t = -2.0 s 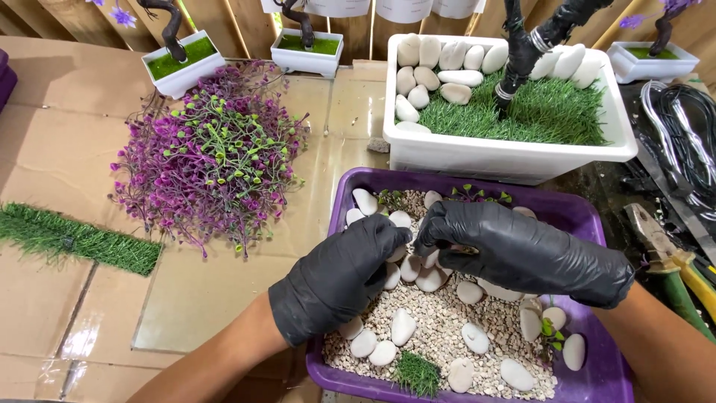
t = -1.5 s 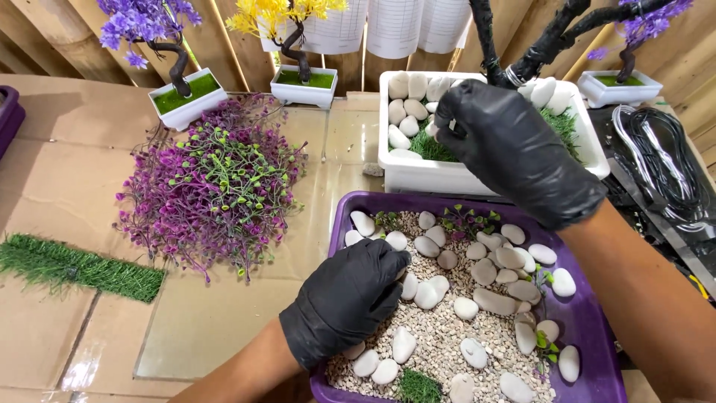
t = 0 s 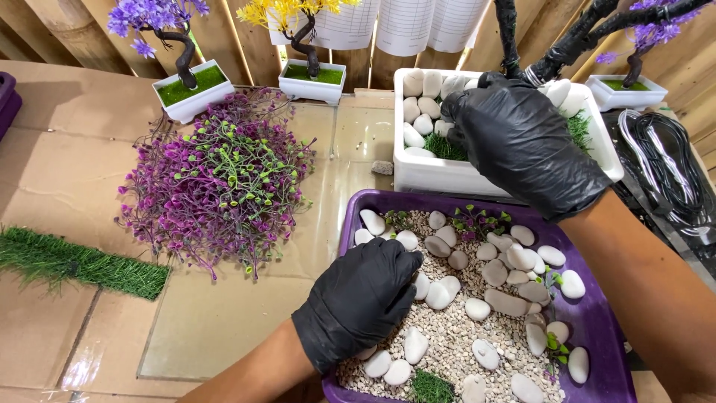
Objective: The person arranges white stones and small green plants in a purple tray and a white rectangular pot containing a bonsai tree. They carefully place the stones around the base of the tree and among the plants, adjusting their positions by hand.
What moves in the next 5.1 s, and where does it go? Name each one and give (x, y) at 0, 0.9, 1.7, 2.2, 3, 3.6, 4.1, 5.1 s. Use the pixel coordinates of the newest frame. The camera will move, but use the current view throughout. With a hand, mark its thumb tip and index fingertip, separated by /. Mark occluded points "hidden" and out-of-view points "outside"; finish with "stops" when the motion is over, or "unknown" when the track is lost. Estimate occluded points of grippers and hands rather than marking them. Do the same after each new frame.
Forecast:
right hand: (475, 115)/(471, 126) (472, 108)/(447, 105) (467, 107)/(473, 119) (497, 89)/(488, 105) (465, 106)/(475, 126) (468, 105)/(473, 126) (489, 87)/(450, 84) (451, 141)/(440, 127)

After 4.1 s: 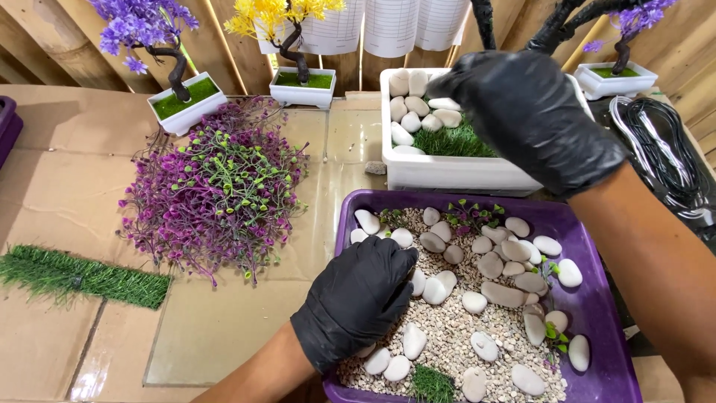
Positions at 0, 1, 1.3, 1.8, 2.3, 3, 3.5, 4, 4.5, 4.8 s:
round white pebble: hidden hidden hidden (404, 235) (440, 217) (426, 136) stops
small oval white pebble: hidden hidden hidden (396, 257) (392, 245) (395, 247) (399, 249) (399, 250) (390, 236) (450, 148)
left hand: (407, 280)/(401, 272) (396, 275)/(397, 273) (392, 265)/(399, 248) (396, 257)/(403, 240) (398, 244)/(404, 233) (395, 250)/(402, 233) (398, 252)/(405, 236) (398, 251)/(406, 234) (393, 238)/(381, 200) (389, 241)/(391, 202)
right hand: (469, 83)/(432, 82) (434, 138)/(423, 125) (452, 260)/(447, 263) (418, 278)/(391, 260) (445, 220)/(431, 206) (434, 100)/(431, 137) (476, 115)/(465, 142) (479, 124)/(465, 147) (398, 246)/(376, 220) (462, 155)/(460, 130)

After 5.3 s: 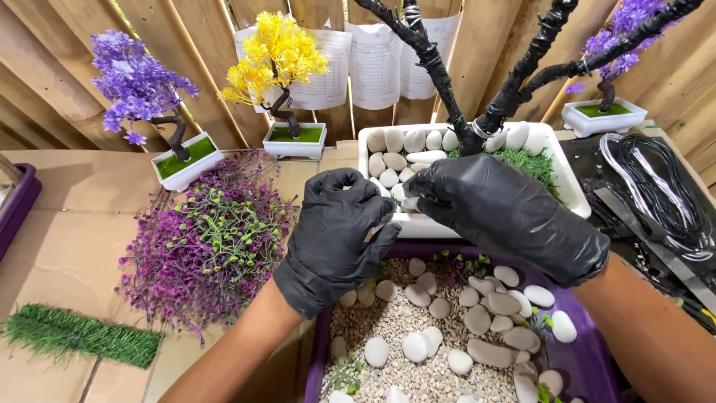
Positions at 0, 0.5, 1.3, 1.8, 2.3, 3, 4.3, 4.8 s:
smooth oval white stone: (415, 346) (415, 346) (415, 346) (415, 346) (415, 346) (415, 346) (437, 193) (426, 194)
left hand: (395, 222)/(387, 217) (395, 218)/(395, 212) (391, 221)/(398, 205) (393, 222)/(394, 214) (394, 223)/(396, 196) (412, 213)/(418, 182) (410, 230)/(406, 201) (416, 229)/(415, 192)
right hand: (438, 176)/(455, 218) (437, 190)/(425, 212) (447, 181)/(430, 227) (427, 175)/(437, 216) (431, 203)/(425, 218) (457, 288)/(454, 300) (437, 193)/(438, 173) (434, 196)/(428, 184)

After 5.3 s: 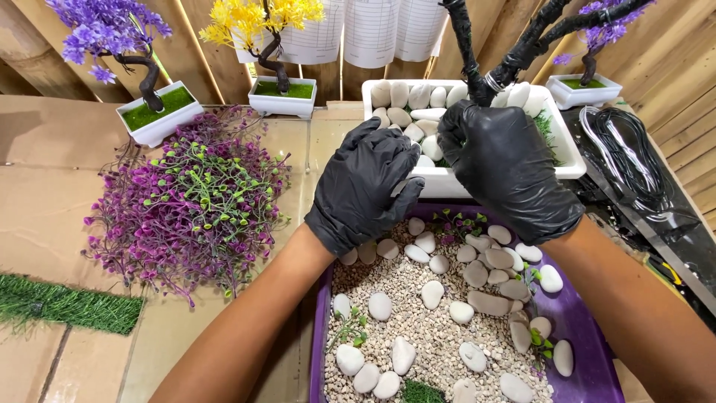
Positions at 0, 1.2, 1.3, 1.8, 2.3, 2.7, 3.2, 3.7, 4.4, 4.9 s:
oval off-white stone: (380, 306) (380, 306) (380, 306) (380, 306) (380, 306) (377, 312) (379, 311) (409, 253) (446, 163) (442, 162)
left hand: (423, 182)/(425, 143) (418, 179)/(418, 147) (418, 180)/(418, 151) (416, 178)/(425, 154) (416, 176)/(423, 152) (416, 178)/(425, 154) (413, 177)/(432, 151) (416, 183)/(434, 157) stops
right hand: (444, 145)/(450, 141) (468, 128)/(463, 135) (481, 130)/(472, 151) (451, 207)/(432, 191) (436, 288)/(420, 268) (369, 305)/(375, 303) (384, 318)/(371, 290) (420, 251)/(403, 244) (474, 159)/(459, 156) (477, 175)/(456, 168)

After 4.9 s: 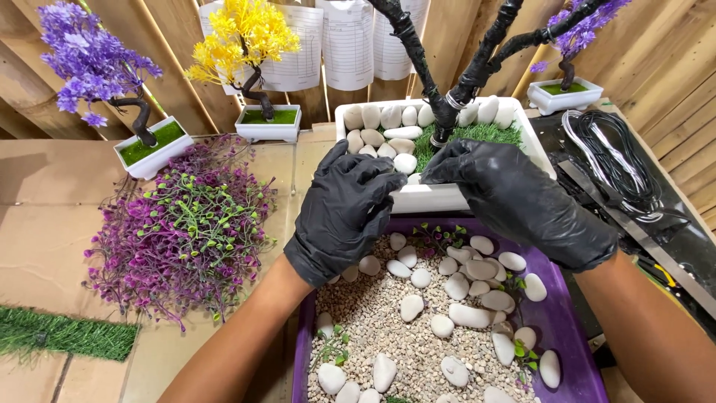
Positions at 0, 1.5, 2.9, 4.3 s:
egg-shaped white pebble: (442, 326) (442, 326) (456, 255) (430, 161)
left hand: (389, 202)/(404, 177) (393, 199)/(401, 178) (411, 210)/(419, 178) (408, 212)/(413, 181)
right hand: (449, 190)/(427, 185) (422, 201)/(422, 196) (461, 268)/(460, 250) (432, 170)/(436, 154)

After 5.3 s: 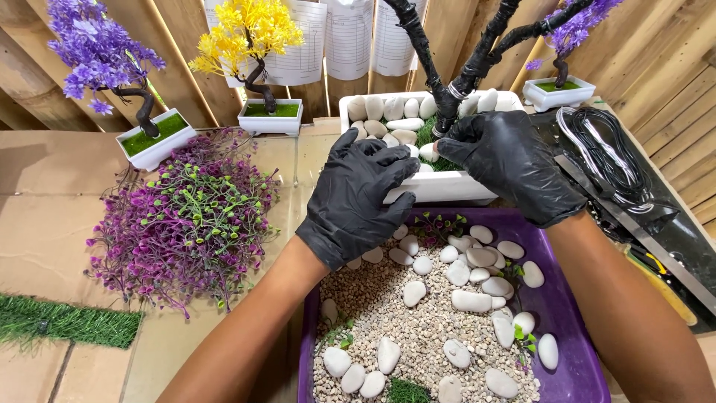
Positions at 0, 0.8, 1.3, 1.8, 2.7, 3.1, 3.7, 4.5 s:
egg-shaped white pebble: (428, 151) (427, 154) (425, 156) (451, 144) (443, 154) stops
left hand: (412, 198)/(415, 168) (408, 199)/(415, 161) (408, 194)/(417, 165) (413, 192)/(420, 161) (413, 193)/(422, 159) (412, 195)/(423, 155) (410, 195)/(419, 163) (408, 193)/(419, 163)
right hand: (436, 145)/(450, 136) (469, 119)/(447, 141) (454, 123)/(431, 114) (448, 150)/(461, 148) (448, 130)/(442, 131) (446, 155)/(452, 142) (486, 256)/(456, 239) (445, 219)/(418, 212)

